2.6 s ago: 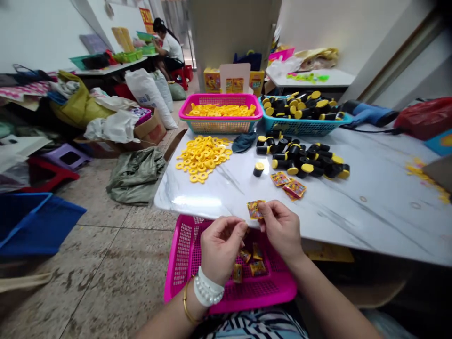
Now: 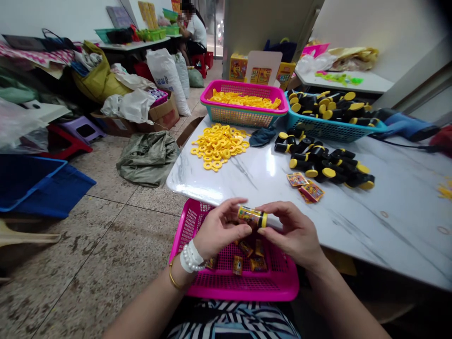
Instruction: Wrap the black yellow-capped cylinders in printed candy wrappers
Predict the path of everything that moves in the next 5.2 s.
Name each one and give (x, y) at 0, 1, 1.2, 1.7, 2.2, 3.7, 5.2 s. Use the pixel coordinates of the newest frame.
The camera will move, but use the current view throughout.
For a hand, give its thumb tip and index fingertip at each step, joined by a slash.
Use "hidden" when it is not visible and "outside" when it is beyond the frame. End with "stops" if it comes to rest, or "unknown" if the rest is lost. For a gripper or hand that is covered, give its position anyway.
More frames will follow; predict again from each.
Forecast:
printed candy wrapper: (249, 216) (252, 233) (248, 236) (248, 242) (238, 246) hidden hidden
black cylinder with yellow cap: (256, 218) (256, 234) (251, 237) (252, 248) (238, 246) hidden hidden
printed candy wrapper: hidden hidden hidden hidden hidden (258, 216) (239, 200)
left hand: (250, 227)/(245, 204) (256, 237)/(260, 232) (249, 226)/(247, 236) (251, 243)/(249, 250) (247, 251)/(242, 247) (263, 207)/(259, 212) (234, 198)/(234, 204)
right hand: (263, 228)/(266, 214) (260, 240)/(260, 237) (256, 247)/(252, 234) (257, 254)/(256, 246) (282, 192)/(289, 175) (264, 214)/(266, 200) (278, 179)/(274, 170)

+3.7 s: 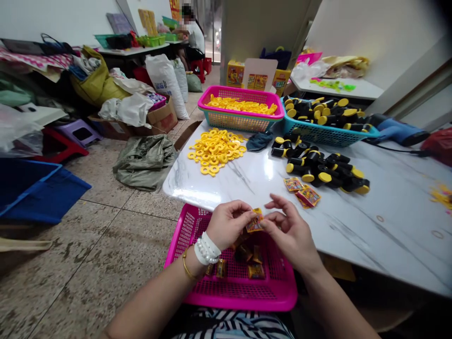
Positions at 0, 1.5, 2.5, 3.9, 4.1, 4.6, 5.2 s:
printed candy wrapper: (255, 220) (236, 204) (240, 208) (244, 211) (243, 214) (247, 211) (250, 212)
black cylinder with yellow cap: hidden (270, 183) (256, 207) (261, 210) (261, 213) (268, 211) (266, 212)
left hand: (260, 212)/(256, 217) (231, 203)/(231, 208) (236, 205)/(237, 207) (239, 208)/(237, 211) (237, 208)/(236, 212) (240, 207)/(239, 209) (245, 207)/(243, 211)
right hand: (261, 219)/(263, 204) (275, 183)/(271, 174) (259, 212)/(259, 201) (267, 215)/(266, 205) (259, 223)/(263, 208) (275, 214)/(272, 204) (268, 215)/(269, 207)

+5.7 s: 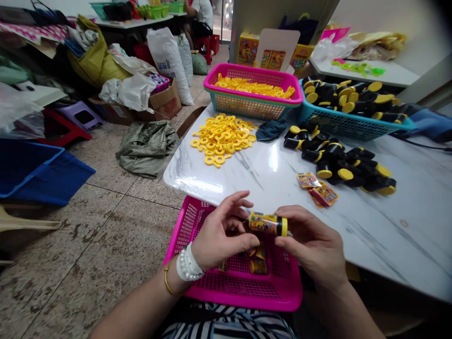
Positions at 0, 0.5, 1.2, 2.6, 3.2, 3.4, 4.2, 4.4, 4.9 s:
printed candy wrapper: (263, 223) (250, 240) (242, 255) (244, 255) (243, 272) (245, 273) (243, 271) (267, 285) hidden
black cylinder with yellow cap: (273, 225) (257, 242) (247, 258) (247, 260) (247, 277) (249, 274) (247, 272) (267, 288) hidden
left hand: (259, 238)/(252, 201) (259, 246)/(255, 237) (252, 257)/(251, 250) (246, 258)/(248, 248) (251, 274)/(244, 267) (254, 276)/(247, 265) (251, 276)/(248, 277) (248, 275)/(247, 262) (290, 159)/(286, 148)
right hand: (273, 237)/(277, 218) (268, 256)/(267, 234) (253, 270)/(254, 257) (253, 268)/(254, 268) (261, 283)/(258, 286) (258, 290)/(259, 271) (248, 282)/(248, 276) (271, 269)/(270, 266) (306, 178)/(301, 182)

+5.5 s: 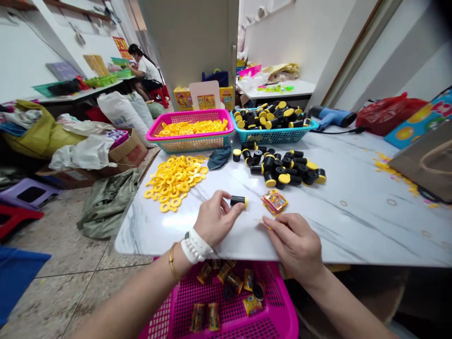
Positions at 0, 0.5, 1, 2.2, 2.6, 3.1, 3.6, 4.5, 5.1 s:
printed candy wrapper: (267, 224) (247, 243) (248, 247) (212, 245) (213, 247) (217, 247) (221, 254) (216, 268) (227, 265)
black cylinder with yellow cap: (239, 202) (234, 220) (234, 220) (230, 246) (230, 248) (237, 248) (240, 254) (233, 266) (235, 266)
left hand: (244, 206)/(236, 202) (241, 232)/(239, 233) (242, 255)/(244, 255) (207, 241)/(209, 244) (207, 242)/(208, 245) (211, 241)/(213, 246) (213, 246)/(213, 253) (224, 278)/(222, 262) (240, 270)/(243, 254)
right hand: (266, 228)/(260, 221) (250, 231)/(253, 243) (252, 234)/(262, 253) (232, 253)/(217, 236) (233, 256)/(222, 232) (234, 258)/(231, 243) (238, 261)/(231, 249) (240, 271)/(228, 245) (243, 277)/(238, 261)

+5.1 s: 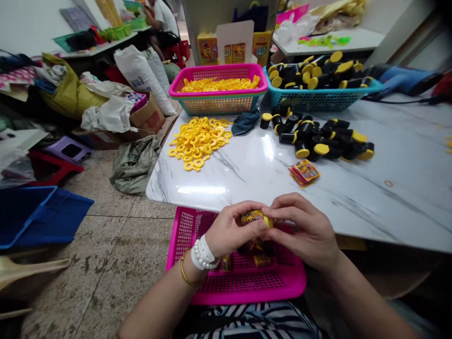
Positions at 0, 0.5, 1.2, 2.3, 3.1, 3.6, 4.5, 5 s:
printed candy wrapper: (253, 219) (256, 234) (249, 260) (248, 265) hidden hidden hidden hidden
black cylinder with yellow cap: (261, 221) (262, 234) (251, 261) (249, 269) hidden hidden hidden hidden
pink plastic basket: (236, 257) (236, 257) (236, 257) (236, 257) (225, 256) (205, 271) (294, 273) (352, 258)
left hand: (268, 224)/(269, 213) (272, 247)/(266, 232) (248, 250)/(244, 259) (249, 254)/(245, 264) (228, 300)/(231, 270) outside/(203, 320) (276, 335)/(278, 333) (383, 302)/(376, 287)
right hand: (268, 231)/(267, 216) (273, 242)/(267, 232) (255, 264)/(251, 250) (256, 274)/(251, 271) (313, 293)/(314, 271) (305, 275)/(307, 265) (421, 325)/(374, 274) unknown

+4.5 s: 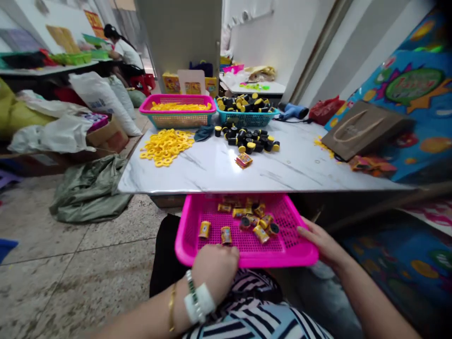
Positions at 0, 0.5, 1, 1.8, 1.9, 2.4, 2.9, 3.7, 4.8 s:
pink plastic basket: (245, 229) (285, 217) (272, 228) (287, 223) (284, 219) stops
printed candy wrapper: hidden hidden hidden hidden hidden (244, 155) (242, 158) (244, 168) (231, 170)
left hand: (230, 261)/(233, 263) (298, 234)/(296, 229) (276, 252)/(271, 247) (283, 213)/(287, 211) (268, 180)/(272, 178) (247, 162)/(248, 153) (245, 163)/(245, 165) (240, 167)/(237, 164) (233, 171)/(233, 174)

